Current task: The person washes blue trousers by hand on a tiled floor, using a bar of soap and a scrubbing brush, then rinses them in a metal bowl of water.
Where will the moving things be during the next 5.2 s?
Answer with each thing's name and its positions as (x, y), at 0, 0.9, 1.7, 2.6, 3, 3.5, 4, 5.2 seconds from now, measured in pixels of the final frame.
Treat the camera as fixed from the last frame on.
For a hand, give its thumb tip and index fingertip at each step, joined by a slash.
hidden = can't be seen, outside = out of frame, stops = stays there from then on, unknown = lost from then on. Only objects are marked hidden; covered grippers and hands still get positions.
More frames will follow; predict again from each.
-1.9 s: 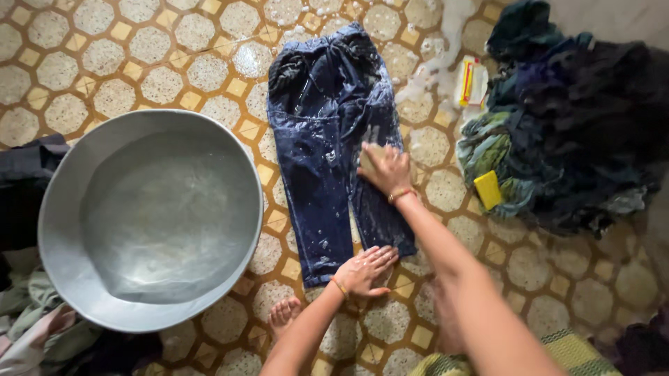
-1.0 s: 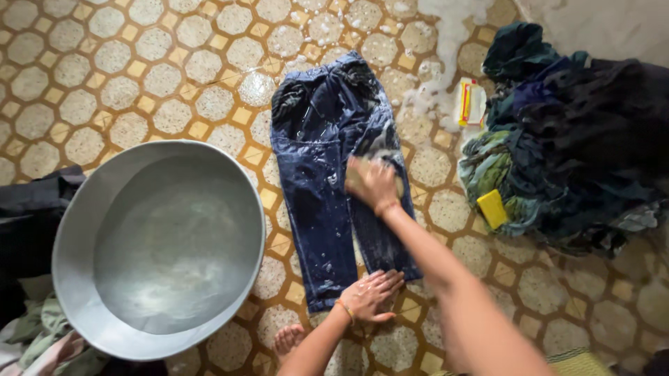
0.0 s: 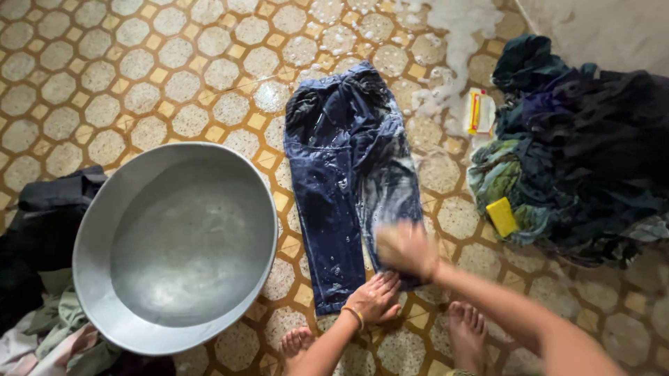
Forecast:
beige oval scrubbing brush: (395, 242) (335, 255) (313, 189) (331, 193) (452, 211) (380, 206) (386, 189) (433, 167)
left hand: (398, 307)/(398, 283) (400, 319)/(402, 285) (408, 319)/(406, 294) (406, 309)/(413, 289) (392, 229)/(397, 220) (380, 243)/(376, 228) (376, 251)/(374, 233) (377, 216)/(368, 212)
right hand: (385, 238)/(382, 216) (321, 249)/(315, 235) (295, 207)/(297, 187) (314, 207)/(317, 178) (431, 206)/(453, 186) (379, 204)/(381, 191) (370, 205)/(372, 190) (418, 170)/(432, 147)

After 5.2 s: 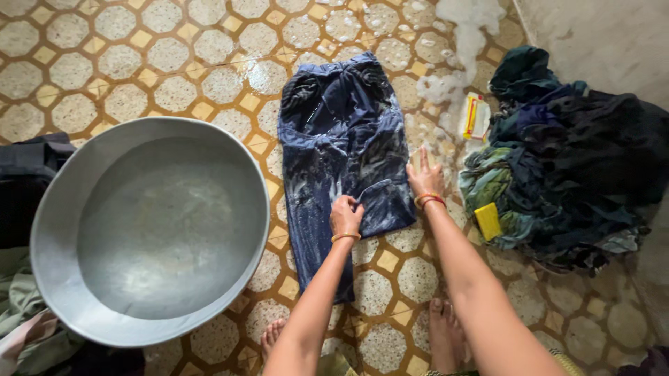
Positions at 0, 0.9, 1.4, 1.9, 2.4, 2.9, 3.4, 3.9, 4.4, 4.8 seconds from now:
blue trousers: (343, 162) (349, 155) (354, 156) (355, 168) (356, 160) (348, 151) (348, 156) (350, 153) stops
beige oval scrubbing brush: (423, 165) (426, 161) (420, 194) (420, 212) (358, 210) (323, 191) (317, 194) (315, 205) (370, 156) (398, 183)
left hand: (364, 207)/(356, 203) (372, 198)/(361, 168) (352, 278)/(344, 244) (340, 220)/(341, 212) (331, 246)/(325, 233) (329, 258)/(325, 241) (327, 260)/(323, 241) (327, 257)/(325, 239) (334, 236)/(328, 237) (329, 220)/(326, 216)
right hand: (408, 167)/(424, 146) (406, 164)/(423, 139) (401, 198)/(418, 168) (403, 216)/(420, 189) (350, 222)/(353, 201) (311, 214)/(298, 199) (302, 213)/(295, 197) (305, 216)/(294, 201) (357, 166)/(362, 140) (383, 187)/(393, 163)

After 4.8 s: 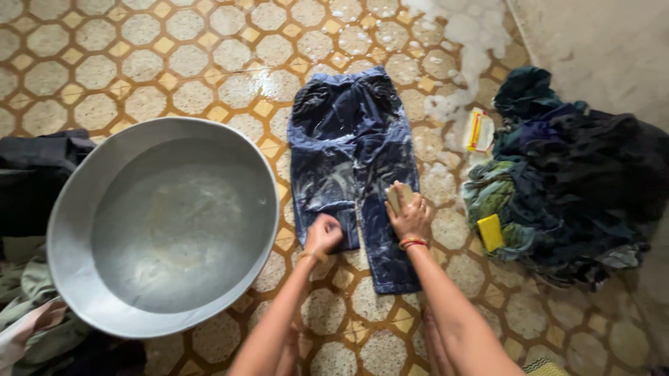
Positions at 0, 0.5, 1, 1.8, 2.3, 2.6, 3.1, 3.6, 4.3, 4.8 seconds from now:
blue trousers: (353, 167) (353, 173) (353, 172) (352, 172) (352, 218) (351, 246) (358, 227) (353, 213) (350, 213) (357, 207)
beige oval scrubbing brush: (401, 200) (402, 200) (402, 200) (401, 197) (395, 209) (374, 261) (389, 243) (389, 243) (389, 243) (400, 245)
left hand: (336, 233)/(332, 229) (352, 255)/(357, 244) (365, 246)/(367, 240) (387, 236)/(371, 234) (383, 287)/(365, 290) (377, 319)/(358, 317) (316, 165)/(301, 166) (335, 188)/(320, 167) (359, 241)/(358, 221) (385, 260)/(396, 228)
right hand: (387, 203)/(397, 180) (386, 203)/(396, 181) (386, 203)/(396, 181) (385, 200)/(396, 177) (381, 222)/(388, 190) (362, 271)/(360, 241) (396, 162)/(413, 163) (375, 193)/(391, 172) (405, 202)/(411, 207) (427, 200)/(437, 205)

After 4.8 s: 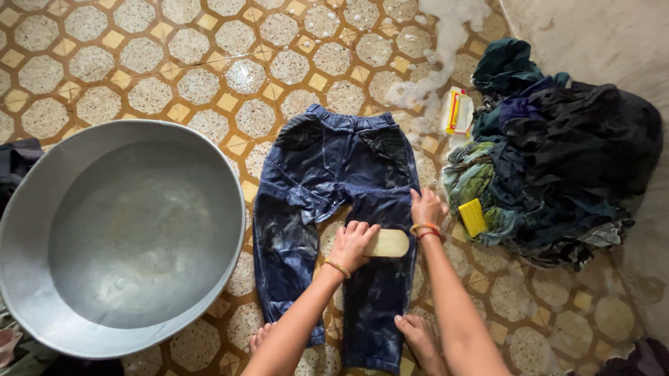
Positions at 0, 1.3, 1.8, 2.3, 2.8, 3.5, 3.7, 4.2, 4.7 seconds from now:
beige oval scrubbing brush: (380, 242) (371, 198) (390, 169) (409, 139) (367, 204) (399, 155) (380, 223) (412, 165) (399, 146)
left hand: (368, 257)/(377, 224) (154, 189)/(157, 191) (378, 212)/(372, 201) (367, 238)/(373, 218) (377, 245)/(378, 225) (373, 256)/(375, 233) (369, 264)/(369, 243) (368, 265)/(366, 240) (364, 268)/(367, 243)
right hand: (410, 190)/(420, 195) (364, 195)/(378, 185) (377, 179)/(393, 154) (391, 162)/(390, 142) (367, 203)/(360, 186) (381, 169)/(401, 147) (379, 226)/(372, 207) (392, 183)/(390, 164) (382, 156)/(392, 131)

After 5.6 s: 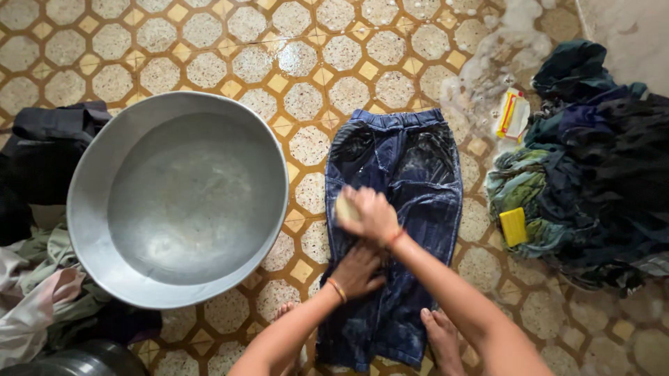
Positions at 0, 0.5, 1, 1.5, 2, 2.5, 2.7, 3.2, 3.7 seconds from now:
blue trousers: (393, 225) (393, 225) (393, 225) (383, 221) (379, 235) (379, 245) stops
beige oval scrubbing brush: (351, 212) (347, 199) (354, 234) (370, 147) (380, 180) (383, 147) (330, 198) (363, 194) (406, 162)
left hand: (382, 283)/(382, 261) (385, 296)/(385, 267) (393, 298)/(395, 263) (366, 232)/(361, 220) (353, 239)/(339, 235) (330, 217)/(325, 198) (332, 215)/(326, 198) (328, 218)/(324, 200) (327, 219)/(325, 201)
right hand: (337, 221)/(345, 195) (330, 194)/(341, 176) (337, 216)/(345, 198) (362, 142)/(388, 129) (374, 193)/(383, 164) (366, 166)/(372, 148) (337, 199)/(336, 184) (367, 206)/(360, 190) (398, 182)/(396, 164)

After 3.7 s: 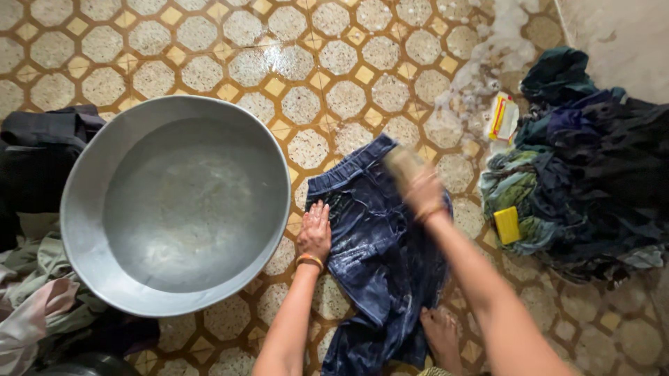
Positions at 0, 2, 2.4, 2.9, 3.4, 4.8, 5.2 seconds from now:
blue trousers: (380, 249) outside (376, 144) (373, 156) (373, 156) (374, 193) (374, 192)
beige oval scrubbing brush: (406, 167) (487, 173) (487, 173) (476, 172) (425, 182) (437, 260) (435, 257)
right hand: (397, 187)/(395, 170) outside (422, 220)/(416, 211) (453, 180)/(469, 156) (419, 196)/(430, 166) (380, 230)/(393, 232) (384, 234)/(393, 232)

